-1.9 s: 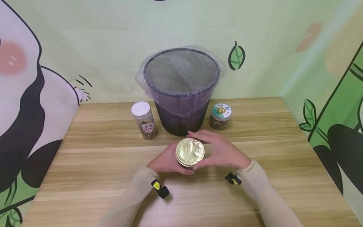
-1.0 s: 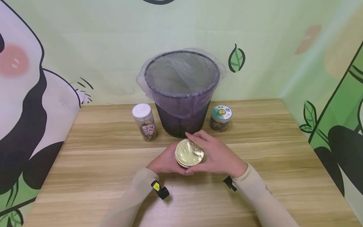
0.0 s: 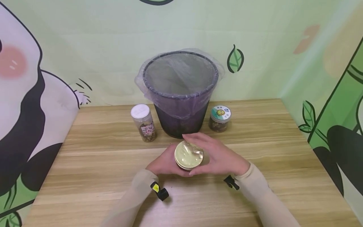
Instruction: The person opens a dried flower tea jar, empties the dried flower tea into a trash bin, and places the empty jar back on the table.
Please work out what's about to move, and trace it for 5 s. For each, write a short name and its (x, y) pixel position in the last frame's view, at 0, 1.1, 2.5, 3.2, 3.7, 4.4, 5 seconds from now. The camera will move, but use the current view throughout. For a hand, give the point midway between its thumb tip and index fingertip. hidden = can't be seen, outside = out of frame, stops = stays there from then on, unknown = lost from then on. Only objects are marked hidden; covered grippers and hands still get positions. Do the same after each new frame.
clear wide jar of dried flower tea: (187, 166) (187, 164) (189, 158) stops
gold metal jar lid: (189, 154) (192, 152) (212, 132) (217, 129) (218, 131) (217, 137) (217, 140)
right hand: (185, 152) (184, 150) (205, 132) (209, 128) (211, 131) (211, 136) (212, 137)

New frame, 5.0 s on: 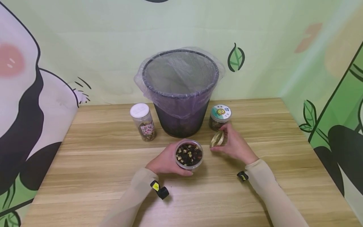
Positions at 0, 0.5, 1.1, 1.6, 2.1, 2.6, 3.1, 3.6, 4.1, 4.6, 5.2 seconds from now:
clear wide jar of dried flower tea: (189, 157) (189, 157) (189, 157) (189, 157) (189, 158) (189, 158) (190, 157) (189, 153) (183, 140) (164, 113) (153, 89)
right hand: (212, 137) (214, 138) (216, 140) (215, 141) (214, 142) (213, 142) (214, 142) (213, 136) (215, 117) (205, 90) (186, 96)

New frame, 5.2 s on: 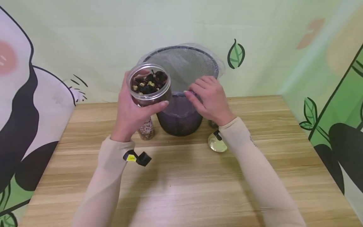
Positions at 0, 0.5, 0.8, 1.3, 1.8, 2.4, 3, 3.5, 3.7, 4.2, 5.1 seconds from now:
clear wide jar of dried flower tea: (150, 87) (155, 68) (155, 68) (162, 65) (161, 70) (164, 75) (165, 75) (165, 74) (164, 74) (165, 75) (167, 77)
black mesh trash bin with purple liner: (179, 91) (179, 91) (179, 92) (181, 97) stops
left hand: (157, 89) (160, 72) (158, 70) (165, 67) (165, 71) (167, 77) (168, 78) (166, 76) (166, 77) (168, 78) (169, 79)
right hand: (185, 94) (187, 98) (187, 100) (191, 105) stops

